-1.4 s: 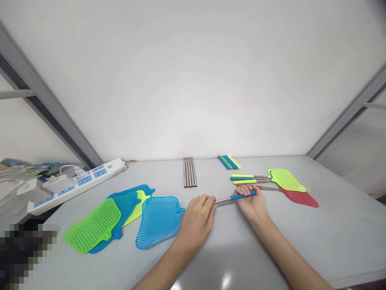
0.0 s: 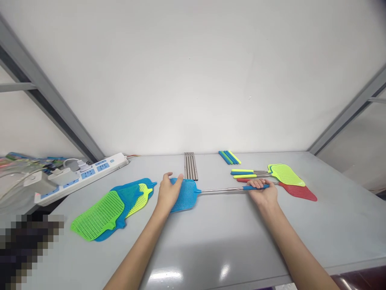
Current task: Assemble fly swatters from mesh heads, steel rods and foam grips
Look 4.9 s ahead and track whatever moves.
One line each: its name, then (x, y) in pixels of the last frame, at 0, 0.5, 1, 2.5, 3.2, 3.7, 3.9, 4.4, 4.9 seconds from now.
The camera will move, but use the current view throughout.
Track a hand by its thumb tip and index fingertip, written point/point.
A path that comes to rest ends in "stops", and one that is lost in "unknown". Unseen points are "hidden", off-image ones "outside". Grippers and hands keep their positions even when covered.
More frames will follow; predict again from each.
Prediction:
blue fly swatter with steel rod and blue grip: (201, 192) (205, 195) (205, 196) (210, 197) (214, 194) (219, 193) stops
left hand: (180, 175)/(172, 173) (184, 182)/(183, 180) (184, 182)/(184, 180) (188, 183)/(188, 182) (187, 177)/(186, 177) (195, 178)/(200, 184) (198, 181)/(206, 186) (199, 183)/(206, 184) (191, 175)/(203, 177)
right hand: (263, 180)/(266, 184) (268, 181)/(269, 188) (267, 182)/(267, 189) (267, 182)/(267, 189) (267, 182)/(271, 186) stops

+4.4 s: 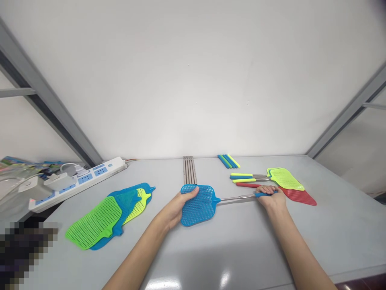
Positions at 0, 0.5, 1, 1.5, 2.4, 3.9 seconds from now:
blue fly swatter with steel rod and blue grip: (220, 201) (219, 199) (219, 199) (215, 201) (214, 211) (213, 212)
left hand: (199, 189)/(206, 189) (190, 180)/(203, 182) (193, 182)/(200, 182) (193, 184)/(193, 185) (215, 209)/(210, 211) (216, 213)/(212, 218)
right hand: (271, 187)/(275, 191) (270, 187)/(274, 192) (269, 185)/(273, 191) (262, 183)/(268, 190) (255, 181)/(260, 188) (253, 184)/(259, 189)

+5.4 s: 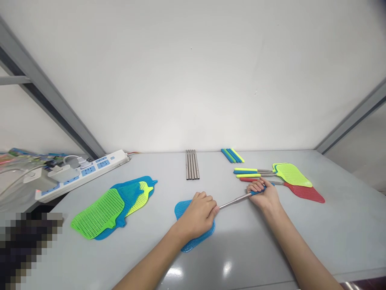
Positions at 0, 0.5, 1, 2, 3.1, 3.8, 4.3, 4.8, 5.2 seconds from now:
blue fly swatter with steel rod and blue grip: (217, 209) (217, 211) (218, 211) (218, 212) (229, 213) (234, 203) (238, 199) (239, 193) (241, 193)
left hand: (218, 207)/(213, 218) (219, 209)/(215, 220) (219, 209)/(216, 220) (219, 210)/(216, 221) (232, 223)/(228, 218) (223, 213)/(230, 204) (220, 209)/(225, 202) (214, 201)/(216, 197) (211, 198)/(213, 195)
right hand: (258, 178)/(264, 185) (256, 175)/(261, 183) (254, 177)/(255, 187) (253, 177)/(253, 187) (251, 175)/(255, 181) (260, 175)/(265, 181) (266, 176)/(270, 181) (273, 176)/(277, 182) (276, 176)/(279, 182)

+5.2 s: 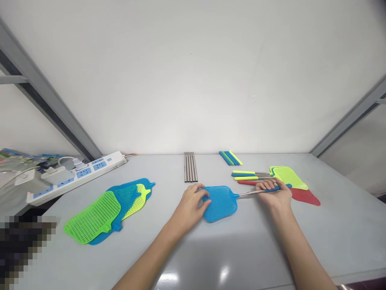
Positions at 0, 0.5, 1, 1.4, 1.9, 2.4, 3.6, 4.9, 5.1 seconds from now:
blue fly swatter with steel rod and blue grip: (239, 196) (240, 196) (240, 196) (239, 199) (238, 197) (236, 194) (228, 192) (232, 198) (232, 198)
left hand: (209, 201)/(211, 198) (206, 198)/(208, 197) (212, 201)/(213, 193) (211, 201)/(207, 204) (207, 194)/(206, 198) (211, 192)/(215, 189) (205, 190)/(203, 183) (217, 203)/(218, 194) (218, 203)/(218, 195)
right hand: (273, 179)/(277, 185) (272, 181)/(277, 186) (271, 180)/(277, 187) (268, 182)/(273, 187) (268, 182)/(273, 188) (267, 181)/(272, 188) (260, 177)/(263, 185) (258, 179)/(263, 190) (257, 179)/(262, 190)

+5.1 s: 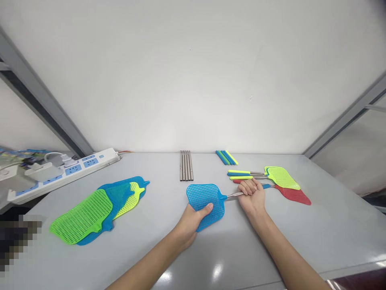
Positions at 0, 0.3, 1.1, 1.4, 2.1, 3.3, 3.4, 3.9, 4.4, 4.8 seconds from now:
right hand: (253, 179)/(256, 189) (252, 179)/(256, 190) (251, 179)/(255, 191) (249, 180)/(253, 191) (246, 180)/(252, 191) (249, 176)/(254, 184) (249, 176)/(254, 184) (247, 176)/(252, 184) (241, 177)/(246, 184) (242, 176)/(247, 184)

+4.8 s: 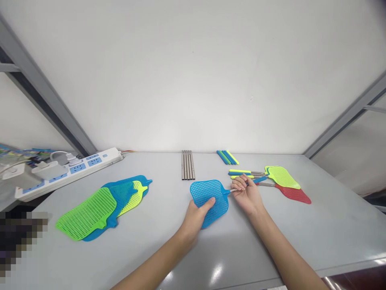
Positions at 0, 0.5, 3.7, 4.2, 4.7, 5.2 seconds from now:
blue fly swatter with steel rod and blue grip: (230, 192) (231, 192) (235, 191) (300, 185) (287, 177) (279, 171)
left hand: (216, 197)/(215, 192) (203, 187)/(204, 182) unknown
right hand: (243, 174)/(248, 182) (245, 174)/(250, 180) (248, 173)/(254, 179) (320, 147)/(305, 149) unknown

